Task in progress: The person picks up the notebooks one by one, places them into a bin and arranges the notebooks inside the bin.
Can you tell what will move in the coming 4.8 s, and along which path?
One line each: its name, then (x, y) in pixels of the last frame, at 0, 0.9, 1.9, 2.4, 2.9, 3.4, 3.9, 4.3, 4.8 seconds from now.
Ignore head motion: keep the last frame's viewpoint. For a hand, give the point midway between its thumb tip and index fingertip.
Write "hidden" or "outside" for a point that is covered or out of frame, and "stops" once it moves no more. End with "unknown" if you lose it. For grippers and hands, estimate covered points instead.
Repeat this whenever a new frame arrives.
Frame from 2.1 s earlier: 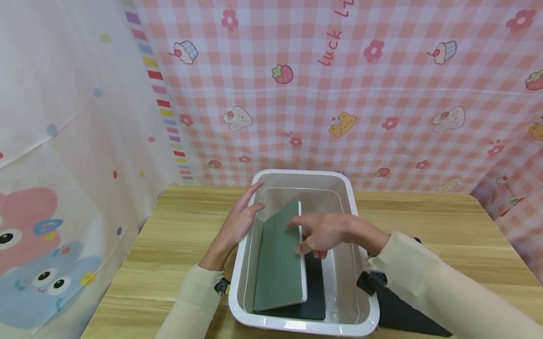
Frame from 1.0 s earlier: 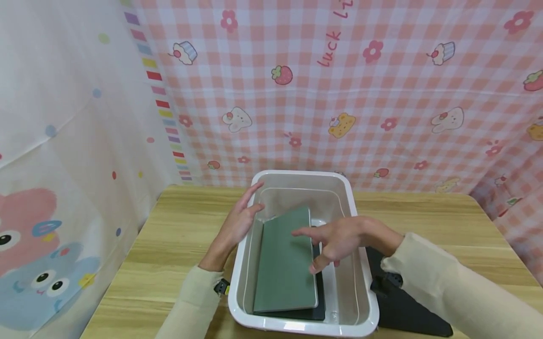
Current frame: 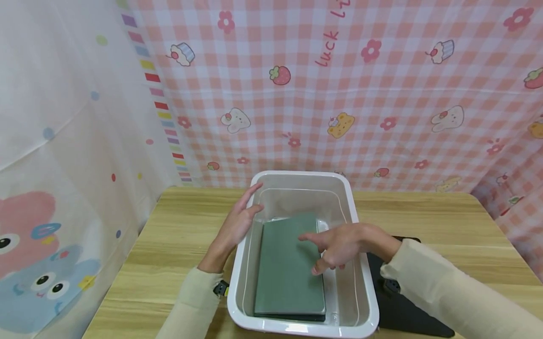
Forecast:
right hand: (300, 249) (297, 247) (311, 250) (335, 245) (378, 228) (401, 224) (411, 228) (415, 229) (414, 234)

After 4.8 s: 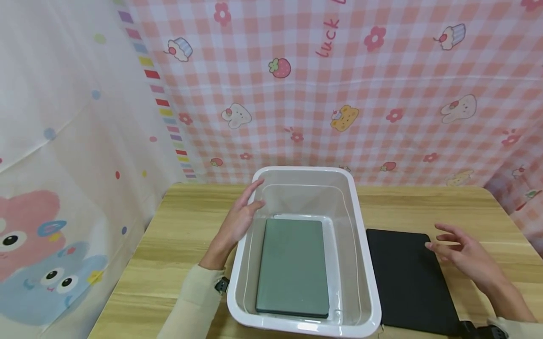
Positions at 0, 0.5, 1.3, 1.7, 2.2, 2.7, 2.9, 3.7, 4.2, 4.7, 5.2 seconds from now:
right hand: (421, 230) (421, 239) (417, 242) (414, 245) (414, 246) (416, 247) (417, 247) (412, 244) (411, 245) (410, 252) (412, 254)

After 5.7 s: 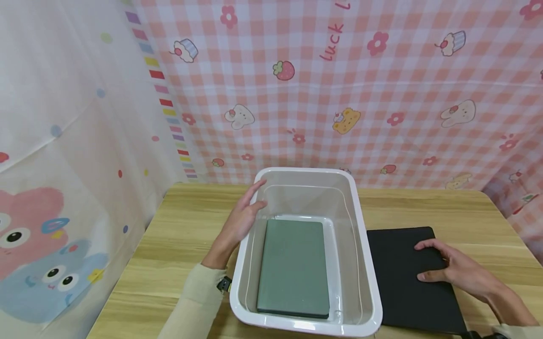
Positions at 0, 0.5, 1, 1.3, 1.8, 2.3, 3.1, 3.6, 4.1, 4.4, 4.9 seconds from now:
black notebook: (413, 277) (412, 274) (411, 272) (411, 272) (410, 270) (408, 269) (412, 261) (421, 253) (429, 244) (431, 241) (435, 234)
right hand: (407, 257) (405, 249) (404, 243) (402, 241) (401, 238) (399, 235) (405, 226) (416, 216) (426, 206) (427, 202) (431, 197)

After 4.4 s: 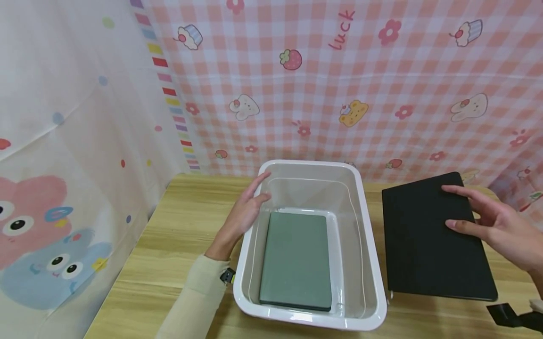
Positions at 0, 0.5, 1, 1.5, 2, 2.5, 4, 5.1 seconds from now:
black notebook: (437, 237) (441, 231) (446, 225) (450, 221) (452, 215) (454, 210) (423, 197) (388, 192)
right hand: (434, 199) (439, 193) (444, 188) (448, 184) (451, 178) (454, 173) (425, 158) (386, 153)

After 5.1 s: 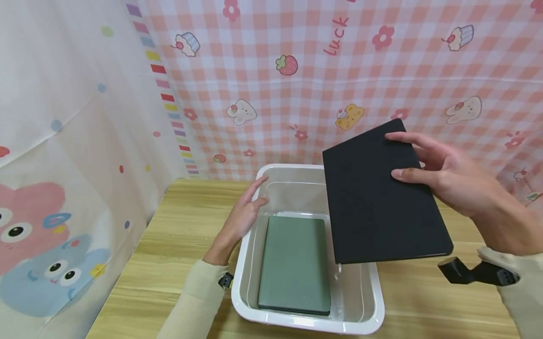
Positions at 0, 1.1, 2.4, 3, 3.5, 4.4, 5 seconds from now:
black notebook: (384, 194) (347, 197) (310, 212) (301, 222) (294, 227) (289, 234) (288, 241)
right hand: (382, 156) (344, 158) (311, 174) (303, 183) (296, 188) (291, 197) (288, 204)

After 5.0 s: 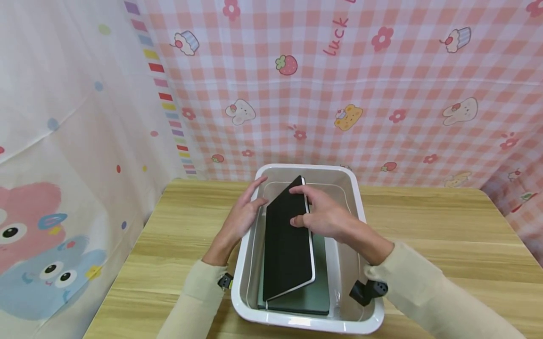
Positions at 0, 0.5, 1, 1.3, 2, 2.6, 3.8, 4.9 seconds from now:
black notebook: (288, 241) (284, 246) (282, 251) (282, 251) (279, 252) (279, 253) (284, 254) (286, 255)
right hand: (287, 204) (286, 211) (284, 215) (284, 216) (282, 218) (282, 221) (292, 226) (299, 228)

